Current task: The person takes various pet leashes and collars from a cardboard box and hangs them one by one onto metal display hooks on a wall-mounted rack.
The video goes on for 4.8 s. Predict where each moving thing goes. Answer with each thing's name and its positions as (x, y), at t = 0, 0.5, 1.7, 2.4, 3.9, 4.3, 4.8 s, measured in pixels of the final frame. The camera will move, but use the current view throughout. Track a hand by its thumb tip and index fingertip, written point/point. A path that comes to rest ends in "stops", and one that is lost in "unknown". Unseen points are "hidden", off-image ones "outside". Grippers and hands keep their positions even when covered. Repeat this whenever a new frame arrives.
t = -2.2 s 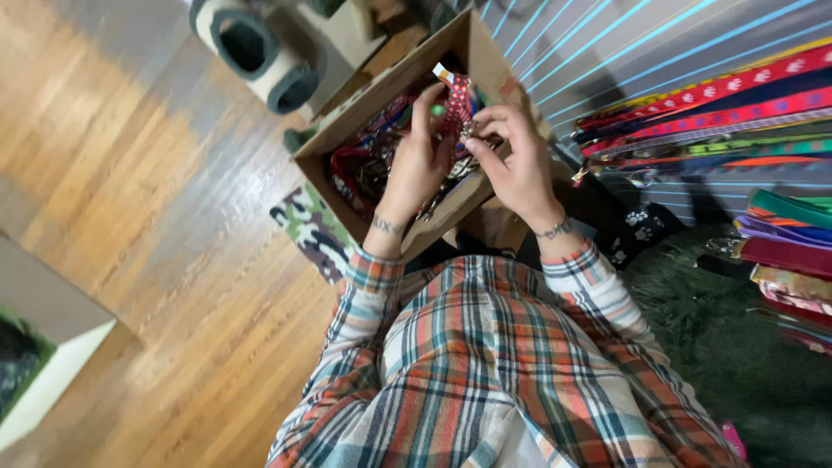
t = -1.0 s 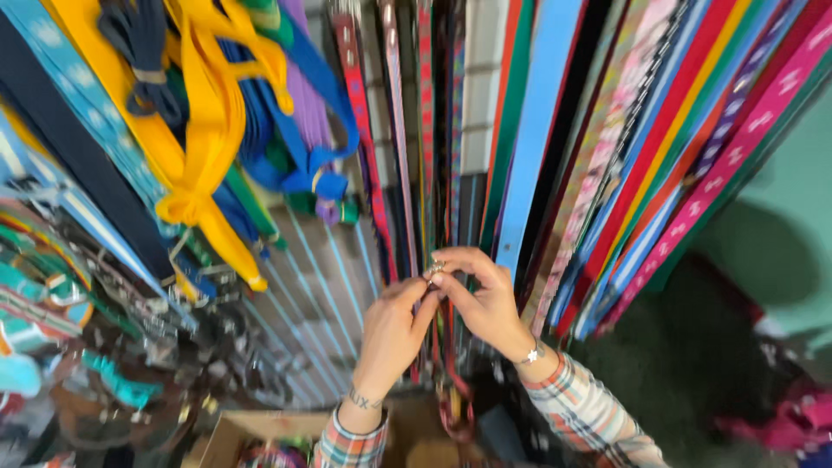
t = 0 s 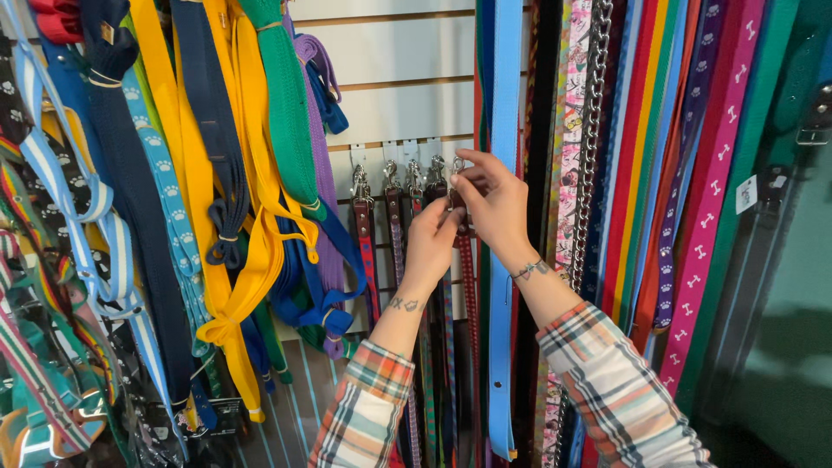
red polka-dot leash: (468, 286) (464, 284) (444, 329) outside stops
left hand: (460, 206)/(465, 192) (460, 207)/(463, 192) (436, 240)/(440, 202) outside outside outside outside
right hand: (457, 178)/(457, 152) (457, 173)/(456, 150) (449, 231)/(432, 190) outside outside outside outside

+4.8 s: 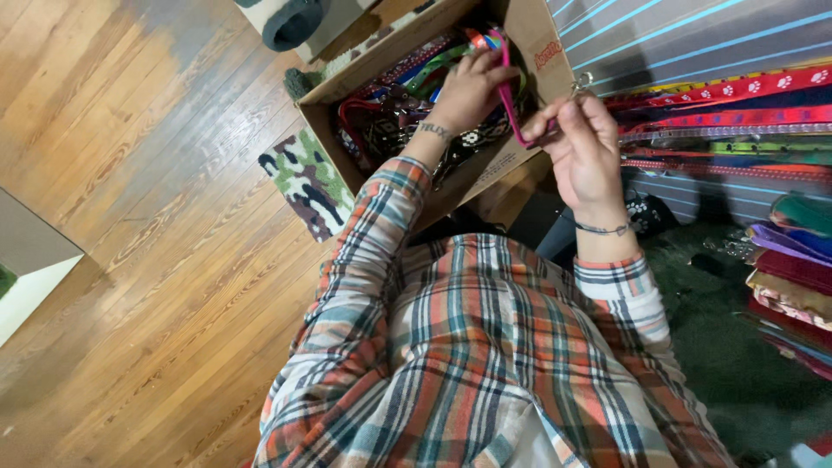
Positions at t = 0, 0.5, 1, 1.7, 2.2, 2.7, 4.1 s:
bright pink leash: (510, 104) (461, 86) (457, 117) (556, 65) (418, 58) (452, 63) (466, 138)
left hand: (511, 97)/(521, 72) (451, 74)/(480, 63) (464, 111)/(480, 72) (400, 72)/(390, 86) (386, 10)/outside (442, 71)/(447, 43) (438, 124)/(489, 54)
right hand: (567, 108)/(554, 113) (500, 83)/(491, 86) (457, 95)/(447, 102) (638, 57)/(627, 62) (481, 100)/(469, 72) (474, 99)/(461, 95) (534, 105)/(527, 95)

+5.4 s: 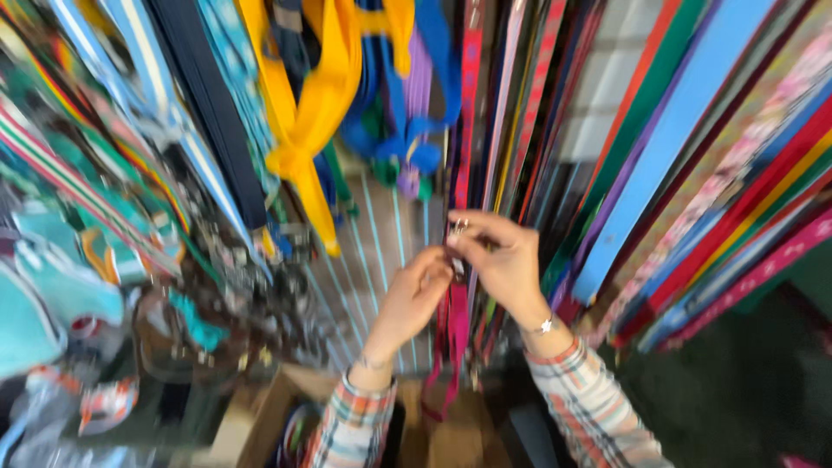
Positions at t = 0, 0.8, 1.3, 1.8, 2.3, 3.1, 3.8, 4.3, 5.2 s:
bright pink leash: (456, 331) (495, 207) (486, 197) (458, 201) (451, 222) (367, 349) stops
left hand: (448, 277)/(451, 253) (482, 73)/(486, 68) (477, 34)/(481, 28) (452, 82)/(449, 14) (450, 125)/(450, 57) (329, 442)/(330, 422) outside outside outside/(227, 463)
right hand: (448, 241)/(448, 219) (475, 21)/outside outside (459, 6)/outside (457, 54)/outside (373, 364)/(359, 347) (324, 452)/(302, 439) (321, 464)/(323, 459) outside

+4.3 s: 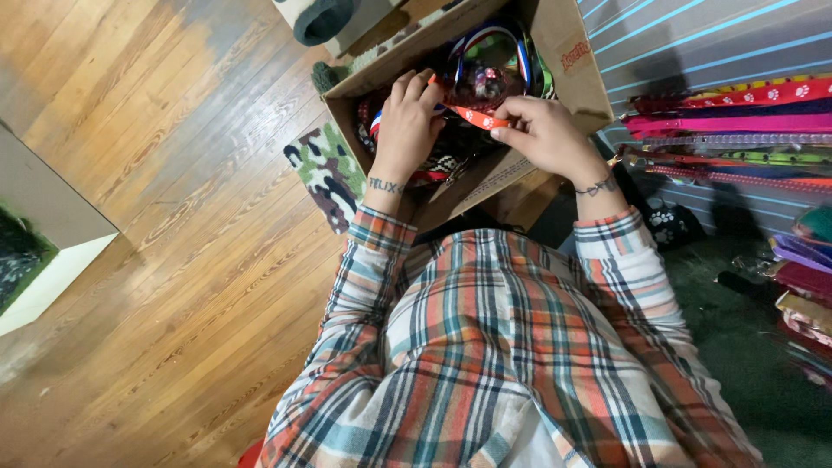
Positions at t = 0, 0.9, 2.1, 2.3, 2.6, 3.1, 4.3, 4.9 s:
orange paw-print leash: (478, 118) (375, 65) (438, 68) (432, 74) (422, 57) (432, 69) (489, 68) outside
left hand: (437, 123)/(436, 97) (413, 68)/(451, 62) (434, 80)/(439, 120) (436, 69)/(459, 82) (414, 59)/(440, 56) (436, 67)/(459, 90) (566, 132)/(564, 118) outside
right hand: (493, 132)/(498, 130) (443, 139)/(437, 114) (531, 46)/(526, 40) (454, 127)/(442, 82) (437, 122)/(438, 117) (481, 80)/(462, 80) (580, 116)/(624, 81) outside

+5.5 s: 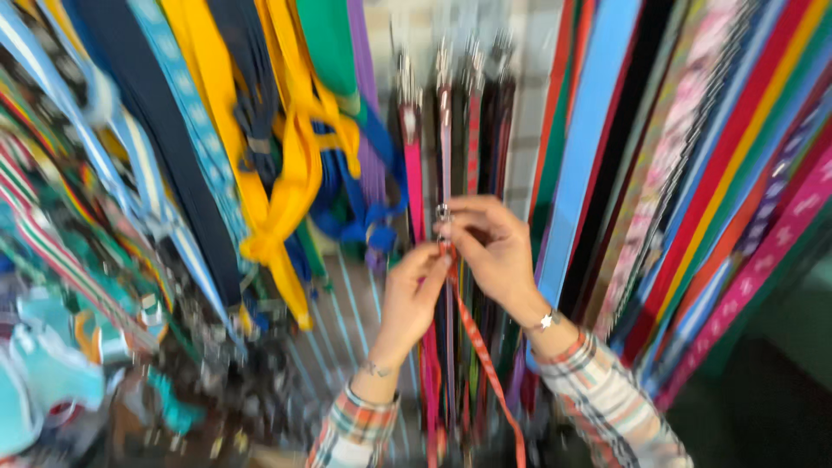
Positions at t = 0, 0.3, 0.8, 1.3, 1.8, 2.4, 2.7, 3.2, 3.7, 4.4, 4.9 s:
orange paw-print leash: (478, 344) (443, 274) (478, 253) (442, 141) (444, 283) (412, 398) stops
left hand: (445, 260)/(450, 253) (460, 189)/(463, 177) (445, 135)/(438, 100) (434, 136)/(434, 96) (444, 183)/(443, 143) (397, 401)/(406, 385) outside outside outside outside outside
right hand: (437, 229)/(443, 204) (457, 150)/(459, 124) (449, 83)/(447, 51) (446, 118)/(440, 87) (450, 159)/(436, 100) (396, 355)/(388, 323) outside/(312, 454) outside outside outside outside

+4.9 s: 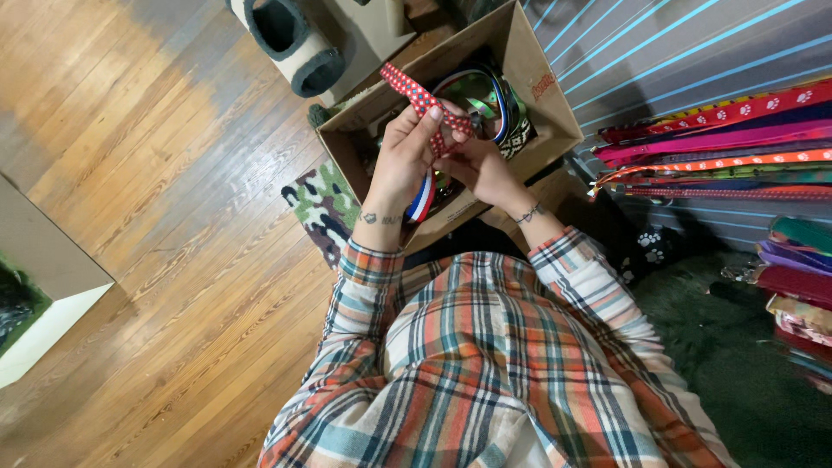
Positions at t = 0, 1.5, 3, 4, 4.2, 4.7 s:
red polka-dot leash: (426, 104) (459, 101) (733, 189) outside outside hidden
left hand: (437, 109)/(457, 109) (452, 128)/(453, 156) (662, 187)/(659, 173) outside outside unknown
right hand: (429, 162)/(436, 161) (458, 151)/(483, 98) (654, 172)/(698, 143) unknown

